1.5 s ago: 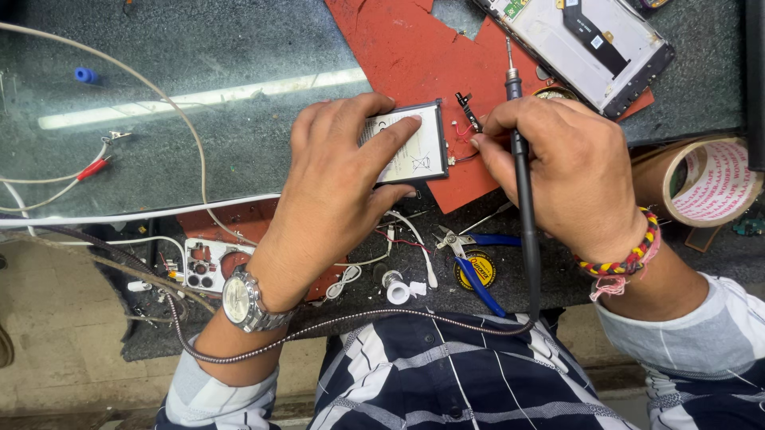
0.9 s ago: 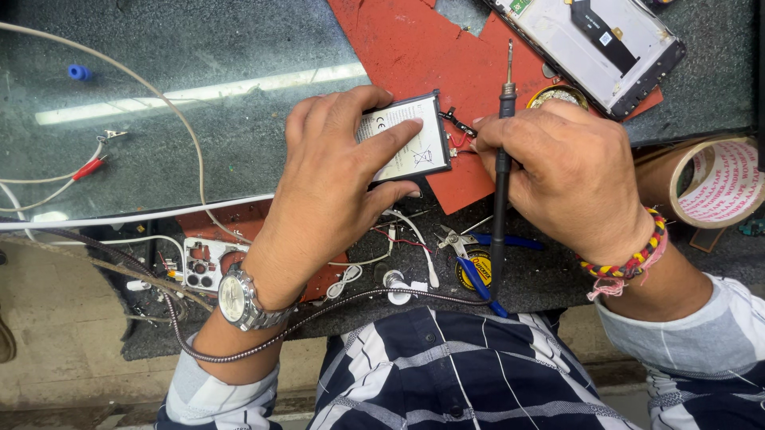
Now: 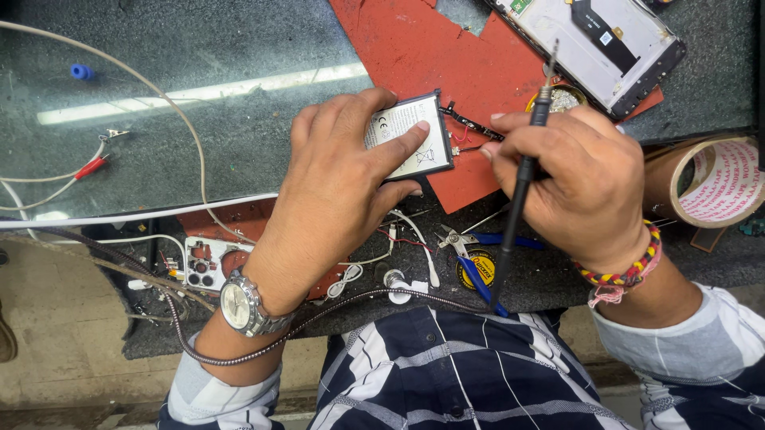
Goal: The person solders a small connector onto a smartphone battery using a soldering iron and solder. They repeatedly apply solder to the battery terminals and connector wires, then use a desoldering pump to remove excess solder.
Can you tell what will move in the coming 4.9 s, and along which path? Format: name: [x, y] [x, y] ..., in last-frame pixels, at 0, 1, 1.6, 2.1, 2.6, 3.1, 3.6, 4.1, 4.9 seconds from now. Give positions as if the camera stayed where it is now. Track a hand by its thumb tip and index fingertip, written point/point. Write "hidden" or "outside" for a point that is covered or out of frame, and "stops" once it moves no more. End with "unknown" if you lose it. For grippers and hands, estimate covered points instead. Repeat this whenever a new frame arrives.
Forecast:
black soldering iron: [525, 170] [687, 208] [582, 144] [576, 223] [564, 270] [556, 263] [548, 271] [566, 248] [584, 235]
round yellow flux tin: [558, 102] [558, 102] [550, 113] [500, 192] [461, 257] [468, 261] [466, 247] [462, 253] [325, 152]
left hand: [415, 194]/[424, 131] [326, 306]/[330, 287] [402, 327]/[411, 290] [439, 256]/[437, 200] [434, 268]/[462, 202] [455, 295]/[464, 220] [463, 280]/[460, 213] [455, 287]/[454, 214] [298, 163]/[309, 121]
right hand: [491, 147]/[512, 143] [666, 182]/[684, 169] [514, 135]/[588, 120] [496, 222]/[566, 194] [486, 296]/[548, 263] [482, 237]/[552, 232] [476, 244]/[539, 243] [485, 231]/[563, 206] [515, 213]/[575, 203]

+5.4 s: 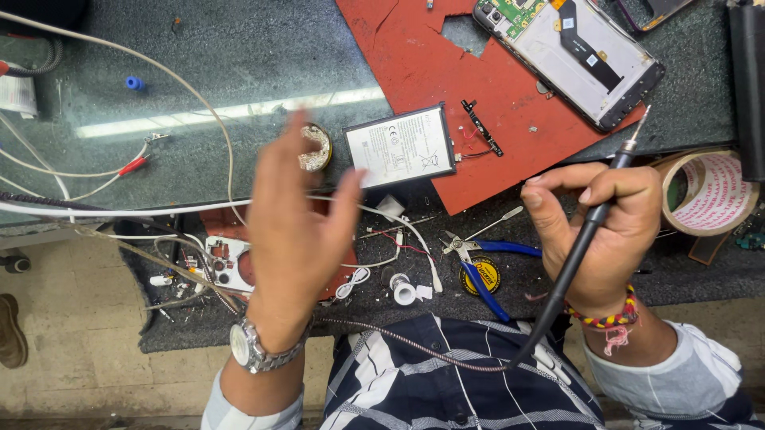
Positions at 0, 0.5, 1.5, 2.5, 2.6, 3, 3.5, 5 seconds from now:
black soldering iron: [591, 226] [582, 211] [606, 256] [609, 217] [588, 210] [536, 202] [458, 237] [501, 204]
white phone battery: [399, 147] [412, 151] [441, 213] [434, 161] [428, 156] [447, 157] [435, 171] [466, 160]
black circuit strip with wires: [482, 128] [476, 134] hidden [511, 129] [492, 106] [498, 77] [496, 84] [448, 80]
left hand: [362, 177]/[297, 107] [405, 198]/[418, 108] [433, 262]/[459, 145] [435, 210]/[419, 111] [440, 197]/[409, 108] [479, 189]/[422, 114] [463, 66]/[501, 36] [417, 49]/[442, 30]
right hand: [531, 192]/[590, 196] [514, 184]/[582, 182] [499, 213]/[558, 245] [548, 179]/[608, 187] [534, 174]/[586, 179] [489, 175]/[537, 172] [421, 236]/[443, 227] [465, 213]/[505, 184]

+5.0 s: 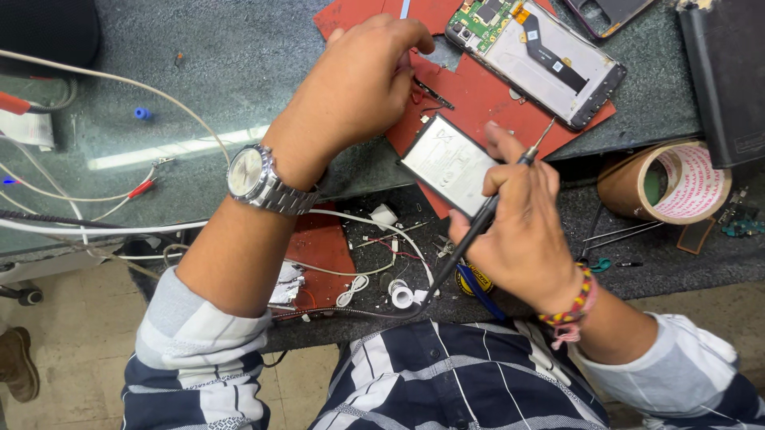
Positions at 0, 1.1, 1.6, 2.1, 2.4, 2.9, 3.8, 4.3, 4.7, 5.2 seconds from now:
black soldering iron: [490, 207] [455, 178] [459, 167] [469, 180] [484, 178] [488, 176] [544, 227] [514, 231] [514, 225] [515, 223]
white phone battery: [454, 167] [511, 132] [538, 139] [541, 141] [543, 134] [495, 142] [503, 148] stops
black circuit strip with wires: [432, 93] [420, 107] [423, 109] [418, 131] hidden hidden hidden hidden hidden hidden
left hand: [400, 68]/[422, 48] [417, 121]/[397, 146] [419, 125]/[399, 146] [424, 144]/[428, 128] [430, 149]/[433, 138] [433, 152]/[427, 146] stops
right hand: [457, 218]/[492, 187] [429, 159]/[450, 150] [435, 144]/[454, 141] [445, 151]/[469, 150] [450, 150]/[483, 156] [449, 148]/[485, 155] [508, 190]/[514, 182] [476, 202]/[498, 202] [477, 191]/[498, 190] [476, 189]/[500, 190]

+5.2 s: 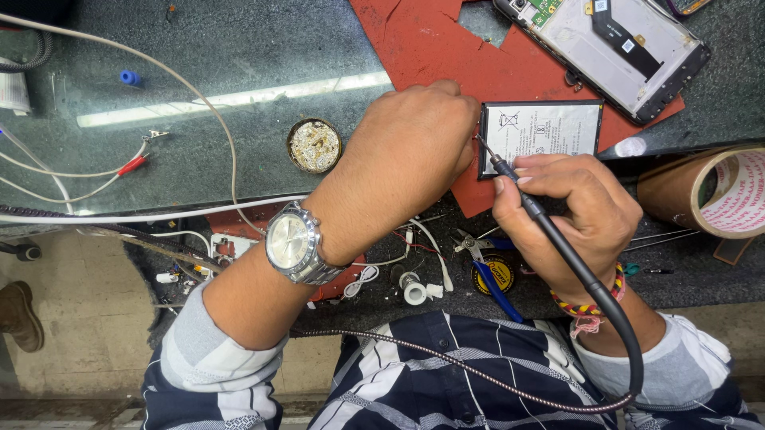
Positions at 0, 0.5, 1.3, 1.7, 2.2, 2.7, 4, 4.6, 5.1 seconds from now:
black soldering iron: [544, 222] [546, 222] [562, 218] [560, 220] [559, 220] [557, 221] [544, 225] stops
right hand: [503, 181]/[531, 186] [500, 170]/[526, 180] [530, 172]/[554, 178] [526, 173]/[551, 180] [526, 170]/[549, 178] [524, 170]/[548, 178] [503, 169]/[526, 177] stops

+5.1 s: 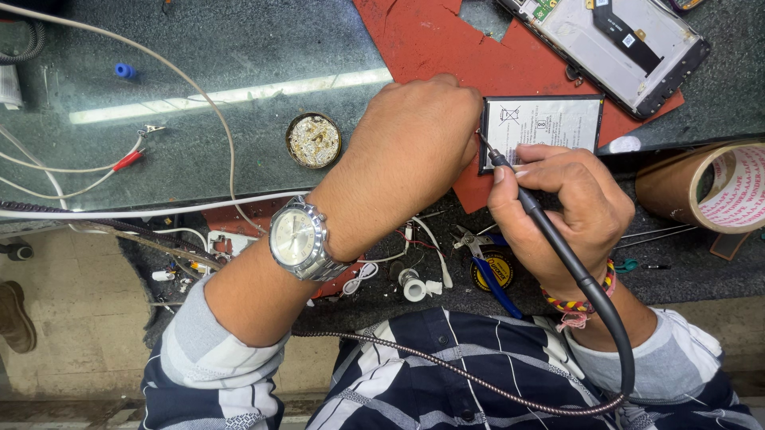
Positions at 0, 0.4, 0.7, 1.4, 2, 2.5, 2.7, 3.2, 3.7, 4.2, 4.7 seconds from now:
black soldering iron: [543, 222] [549, 219] [556, 217] [582, 176] [572, 190] [579, 194] [579, 194] [578, 196] [580, 192] [568, 194] [571, 175]
white phone battery: [540, 134] [540, 134] [540, 134] [531, 138] [530, 149] [532, 156] [532, 155] [532, 154] [533, 154] [531, 151] [539, 142]
left hand: [467, 136]/[452, 127] [467, 132]/[453, 127] [467, 133]/[453, 128] [460, 139]/[451, 127] [446, 166]/[445, 158] [454, 174]/[456, 167] [453, 175]/[457, 166] [448, 175]/[452, 164] [452, 171]/[449, 163] [457, 167]/[447, 157] [475, 189]/[467, 145]
right hand: [502, 169]/[527, 177] [506, 167]/[532, 176] [517, 165]/[542, 174] [505, 164]/[562, 155] [502, 171]/[549, 176] [508, 177]/[555, 180] [507, 175]/[553, 177] [509, 171]/[551, 180] [512, 167]/[554, 178] [492, 206]/[547, 177] [491, 186]/[557, 156]

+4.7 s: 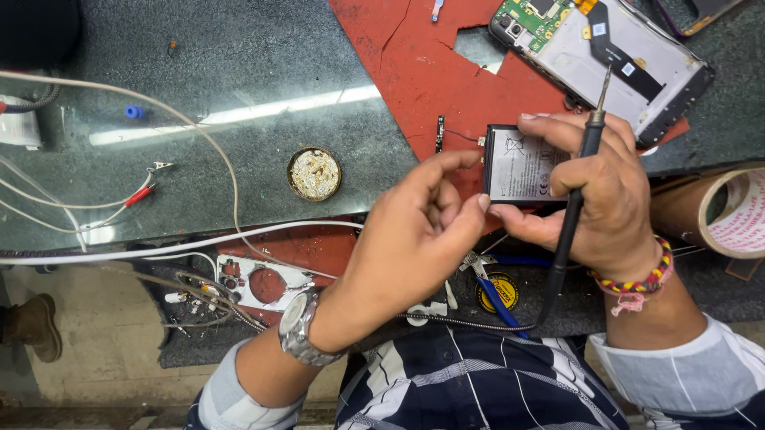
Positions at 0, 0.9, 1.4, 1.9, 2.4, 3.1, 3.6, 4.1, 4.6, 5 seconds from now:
black soldering iron: [576, 197] [561, 200] [561, 200] [559, 202] [576, 245] [548, 243] [549, 243] [546, 243] [552, 251] [559, 253]
left hand: [478, 211]/[470, 166] [483, 208]/[479, 155] [450, 206]/[450, 169] [441, 164]/[444, 147] [442, 167]/[441, 154] [443, 171]/[437, 162] [442, 169]/[440, 159] [443, 169]/[442, 156] [443, 170]/[443, 153] [448, 171]/[448, 150]
right hand: [495, 207]/[561, 179] [488, 204]/[547, 174] [484, 204]/[546, 172] [483, 204]/[543, 177] [531, 217]/[527, 195] [491, 214]/[517, 206] [493, 211]/[518, 203] [493, 213]/[516, 205] [501, 212]/[524, 209] [510, 210]/[534, 210]

